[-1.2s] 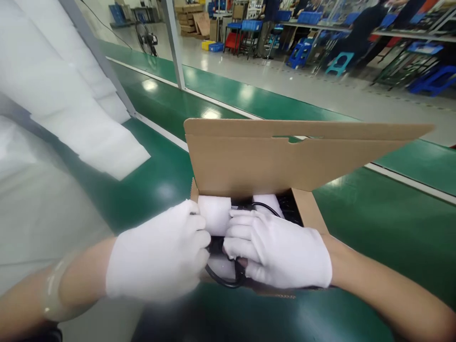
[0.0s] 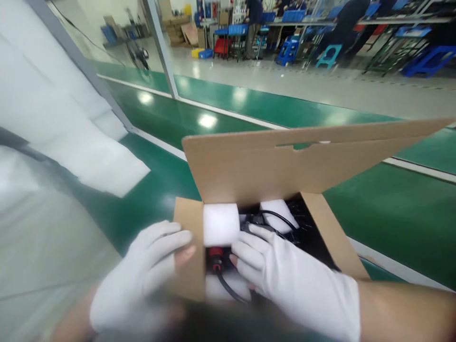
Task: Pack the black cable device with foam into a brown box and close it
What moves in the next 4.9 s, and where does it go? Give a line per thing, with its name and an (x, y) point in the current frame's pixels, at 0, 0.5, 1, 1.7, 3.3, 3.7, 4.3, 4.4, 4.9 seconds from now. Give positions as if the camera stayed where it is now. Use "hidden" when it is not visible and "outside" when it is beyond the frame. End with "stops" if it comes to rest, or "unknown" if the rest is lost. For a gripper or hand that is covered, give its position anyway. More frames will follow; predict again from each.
brown cardboard box: (260, 228) (270, 228) (280, 229) (272, 226) (255, 262) (260, 276) (258, 265) (257, 268) (261, 272)
black device with cable: (246, 247) (254, 249) (265, 252) (268, 262) hidden hidden hidden hidden hidden

